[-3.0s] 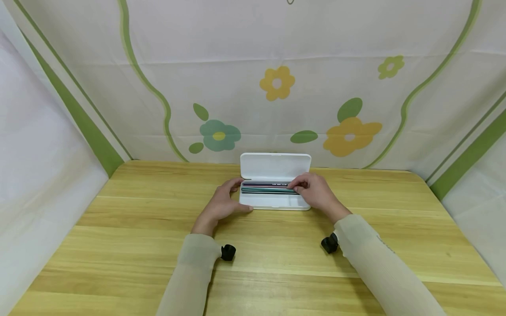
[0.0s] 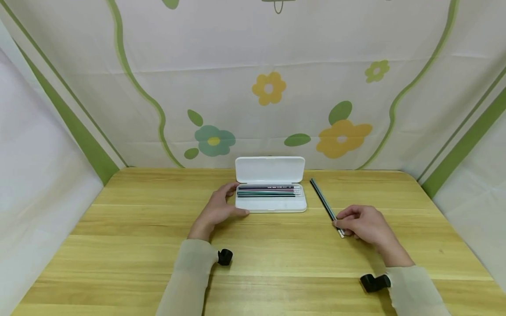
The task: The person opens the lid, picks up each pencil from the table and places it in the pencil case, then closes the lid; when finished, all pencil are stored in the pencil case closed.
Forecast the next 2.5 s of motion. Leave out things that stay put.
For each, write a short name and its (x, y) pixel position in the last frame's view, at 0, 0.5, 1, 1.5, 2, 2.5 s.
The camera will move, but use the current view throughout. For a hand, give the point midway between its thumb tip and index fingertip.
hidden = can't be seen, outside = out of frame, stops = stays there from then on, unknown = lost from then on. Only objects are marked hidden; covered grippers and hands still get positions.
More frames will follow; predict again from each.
teal pencil with white eraser: (328, 206) (329, 208) (329, 207) (333, 197) (333, 188) (326, 183)
right hand: (338, 223) (338, 227) (339, 225) (341, 213) (342, 206) (338, 203)

